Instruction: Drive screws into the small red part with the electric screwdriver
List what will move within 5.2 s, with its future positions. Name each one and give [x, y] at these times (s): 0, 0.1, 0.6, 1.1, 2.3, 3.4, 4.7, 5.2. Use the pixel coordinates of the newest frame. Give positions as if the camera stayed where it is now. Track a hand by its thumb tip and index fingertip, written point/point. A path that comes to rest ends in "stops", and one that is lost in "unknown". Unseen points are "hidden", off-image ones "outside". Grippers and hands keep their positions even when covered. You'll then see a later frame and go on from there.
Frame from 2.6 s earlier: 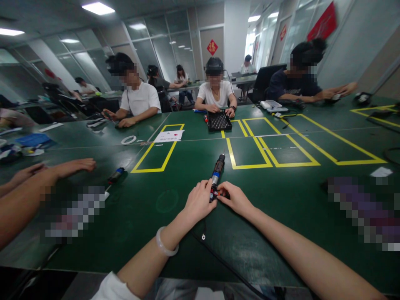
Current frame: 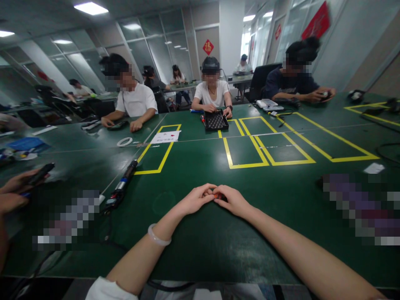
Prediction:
black and blue electric screwdriver: [124, 182] [124, 182] [124, 182] [124, 182] hidden [217, 177] [145, 180] [118, 187]

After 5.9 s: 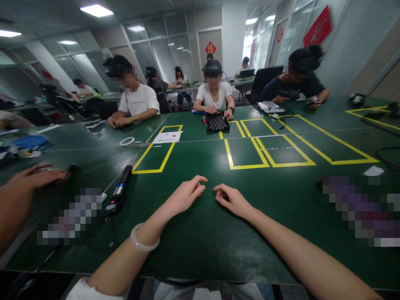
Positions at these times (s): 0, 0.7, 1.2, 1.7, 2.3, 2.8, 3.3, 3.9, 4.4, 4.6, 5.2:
black and blue electric screwdriver: [121, 187] [121, 187] [121, 187] [121, 187] [121, 187] [122, 186] [127, 185] [203, 177] [215, 177] [215, 177] [190, 181]
left hand: [204, 187]/[207, 182] [216, 196]/[217, 191] [216, 197]/[218, 192] [215, 195]/[216, 193] [161, 180]/[158, 173] [124, 200]/[117, 194] [135, 198]/[128, 191] [205, 197]/[201, 179] [215, 199]/[213, 181] [216, 199]/[213, 180] [190, 199]/[187, 183]

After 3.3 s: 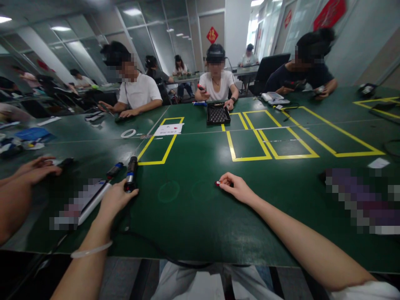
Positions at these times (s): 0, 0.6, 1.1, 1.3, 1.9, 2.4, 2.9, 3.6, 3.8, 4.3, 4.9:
black and blue electric screwdriver: [131, 175] [206, 167] [217, 167] [218, 167] [193, 171] [130, 176] [125, 173] stops
left hand: [138, 188]/[132, 181] [207, 187]/[204, 170] [217, 189]/[215, 171] [218, 189]/[216, 171] [192, 189]/[190, 173] [129, 191]/[124, 181] [126, 182]/[125, 184] [217, 186]/[220, 181] [217, 189]/[218, 183] [220, 187]/[220, 182] [212, 179]/[213, 175]

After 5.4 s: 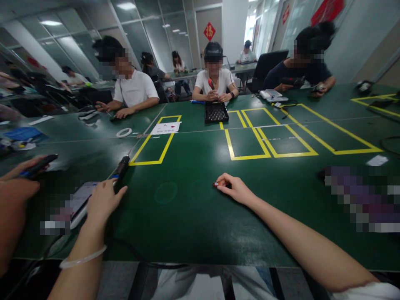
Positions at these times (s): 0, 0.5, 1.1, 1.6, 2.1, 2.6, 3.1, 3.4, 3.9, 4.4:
black and blue electric screwdriver: [118, 175] [149, 171] [191, 166] [216, 168] [215, 169] [213, 169] [165, 176] [130, 180] [125, 175] [122, 181]

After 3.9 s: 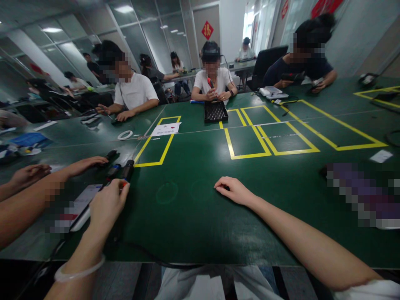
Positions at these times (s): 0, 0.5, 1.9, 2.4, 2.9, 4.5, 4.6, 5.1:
black and blue electric screwdriver: [126, 177] [122, 183] [122, 183] [130, 179] [136, 176] [218, 165] [218, 165] [181, 174]
left hand: [133, 186]/[128, 186] [217, 183]/[219, 173] [212, 177]/[216, 177] unknown
right hand: [218, 189]/[215, 190] [219, 189]/[216, 182] [219, 185]/[220, 182] [218, 186]/[218, 183] [218, 187]/[218, 184] [222, 181]/[221, 185] [222, 182]/[219, 183] [219, 189]/[215, 187]

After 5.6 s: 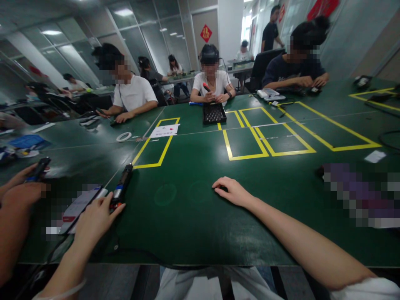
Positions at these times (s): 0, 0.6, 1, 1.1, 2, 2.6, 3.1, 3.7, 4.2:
black and blue electric screwdriver: [121, 187] [122, 188] [122, 188] [122, 188] [122, 188] [122, 188] [124, 188] [192, 167] [214, 166]
left hand: [122, 204]/[117, 199] [174, 190]/[175, 188] [217, 184]/[218, 178] [217, 185]/[219, 179] [217, 185]/[217, 182] [156, 186]/[152, 173] [131, 205]/[125, 198] [195, 187]/[190, 176] [216, 188]/[211, 172]
right hand: [216, 190]/[213, 190] [216, 191]/[213, 190] [218, 187]/[215, 181] [217, 187]/[215, 183] stops

